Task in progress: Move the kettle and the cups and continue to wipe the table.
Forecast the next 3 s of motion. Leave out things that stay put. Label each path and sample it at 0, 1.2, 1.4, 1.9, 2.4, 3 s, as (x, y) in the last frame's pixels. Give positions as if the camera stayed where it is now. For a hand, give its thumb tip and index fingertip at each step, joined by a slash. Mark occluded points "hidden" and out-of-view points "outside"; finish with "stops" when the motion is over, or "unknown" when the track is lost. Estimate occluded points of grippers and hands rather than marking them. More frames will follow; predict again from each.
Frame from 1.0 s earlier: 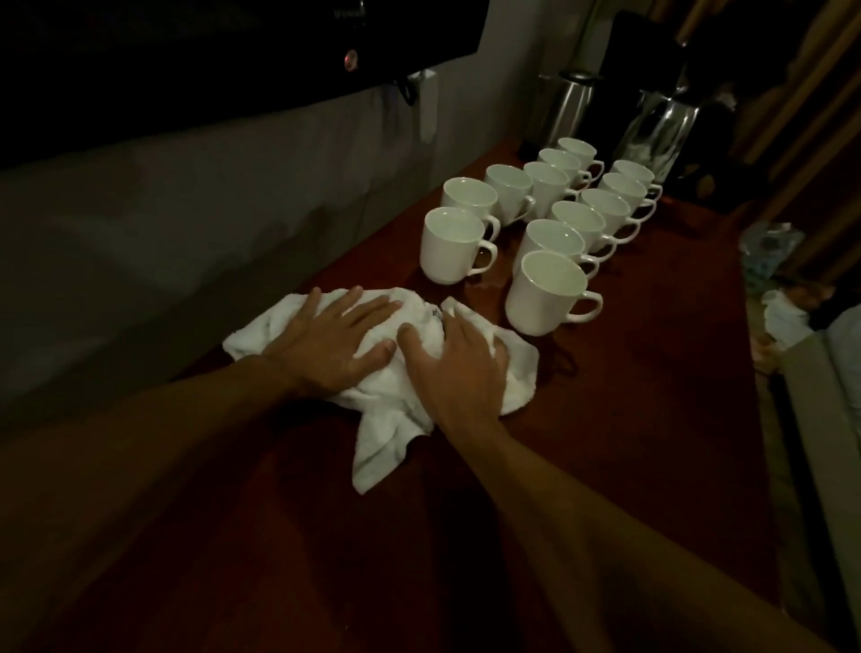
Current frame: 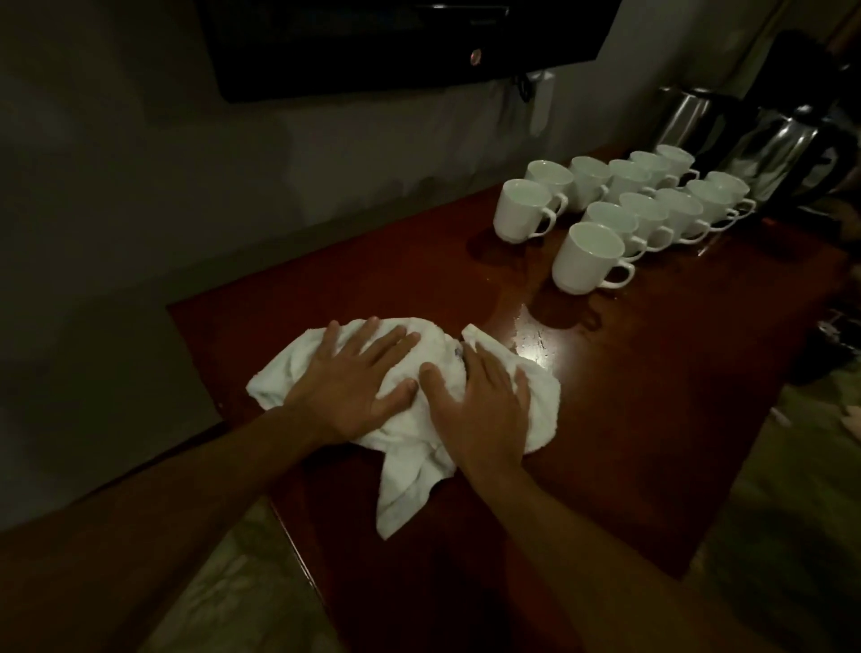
white towel: (410, 397) (527, 486) (565, 452) (682, 348) (688, 341) (701, 335)
left hand: (411, 380)/(413, 328) (530, 474)/(477, 415) (574, 439)/(517, 388) (699, 333)/(640, 306) (689, 334)/(639, 310) (703, 329)/(651, 308)
right hand: (427, 364)/(463, 339) (544, 443)/(535, 392) (579, 409)/(561, 365) (701, 311)/(670, 286) (708, 307)/(672, 281) (726, 300)/(686, 277)

